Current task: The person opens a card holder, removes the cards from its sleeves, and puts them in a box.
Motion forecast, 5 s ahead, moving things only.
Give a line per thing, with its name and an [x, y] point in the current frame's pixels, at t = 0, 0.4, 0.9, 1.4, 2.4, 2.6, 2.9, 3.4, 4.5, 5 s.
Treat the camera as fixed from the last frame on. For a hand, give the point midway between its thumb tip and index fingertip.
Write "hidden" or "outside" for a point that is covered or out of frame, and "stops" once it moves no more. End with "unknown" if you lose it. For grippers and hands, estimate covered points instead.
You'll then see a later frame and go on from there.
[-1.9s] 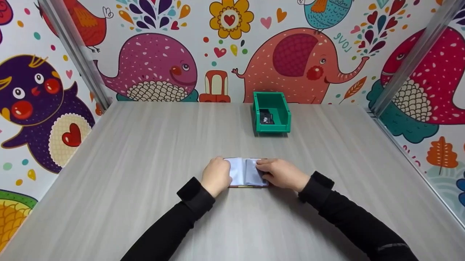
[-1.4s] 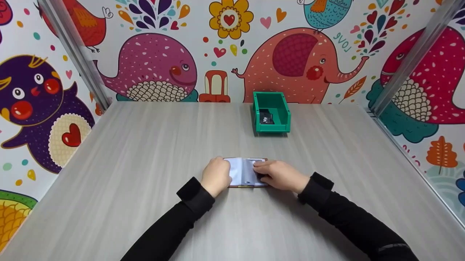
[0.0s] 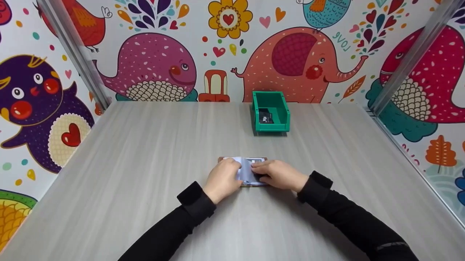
left hand: [239, 179] [243, 182] [244, 183] [242, 184] [243, 180] [243, 180] [242, 177] [233, 173] [223, 176] [223, 178]
right hand: [255, 177] [256, 177] [256, 178] [256, 178] [262, 169] [263, 168] [263, 171] [260, 174] stops

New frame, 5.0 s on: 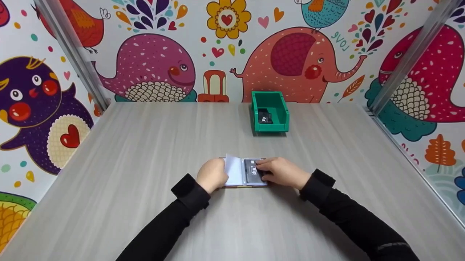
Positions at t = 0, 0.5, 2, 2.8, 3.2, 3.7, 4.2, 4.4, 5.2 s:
left hand: [222, 178] [223, 178] [242, 171] [242, 173] stops

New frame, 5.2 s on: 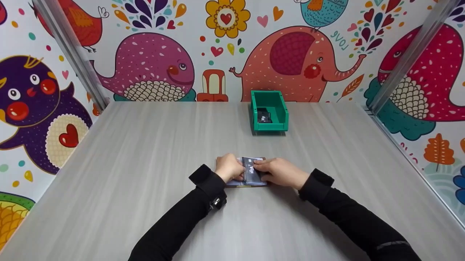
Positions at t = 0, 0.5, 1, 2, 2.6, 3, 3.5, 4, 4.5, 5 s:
black VIP card: [251, 170] [248, 170] [242, 170] [234, 169] [237, 167] [240, 165] [245, 163] [250, 163] stops
left hand: [242, 174] [239, 173] [235, 174] [226, 173] [229, 171] [232, 169] [236, 167] [242, 168] stops
right hand: [257, 176] [256, 176] [257, 176] [257, 177] [258, 176] [260, 169] [258, 165] stops

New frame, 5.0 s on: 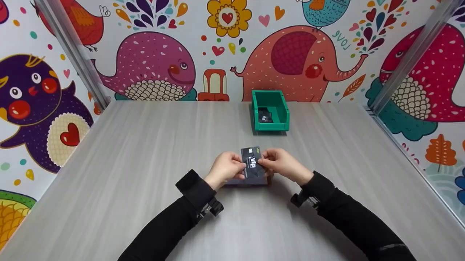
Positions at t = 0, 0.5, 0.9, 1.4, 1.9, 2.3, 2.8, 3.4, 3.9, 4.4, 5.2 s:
black VIP card: [252, 162] [256, 161] [264, 156] [267, 151] [271, 144] [273, 128] [273, 115] [271, 111] [266, 115] stops
left hand: [243, 168] [238, 163] [231, 165] [230, 174] [226, 180] stops
right hand: [258, 166] [262, 165] [269, 159] [273, 155] [276, 147] [279, 132] [280, 120] [280, 115] [278, 111] [278, 112] [270, 126]

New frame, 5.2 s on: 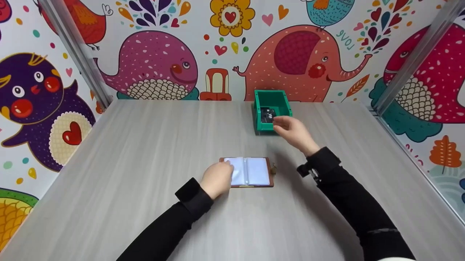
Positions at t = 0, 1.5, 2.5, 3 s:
right hand: [273, 126] [265, 168] [261, 175] unknown

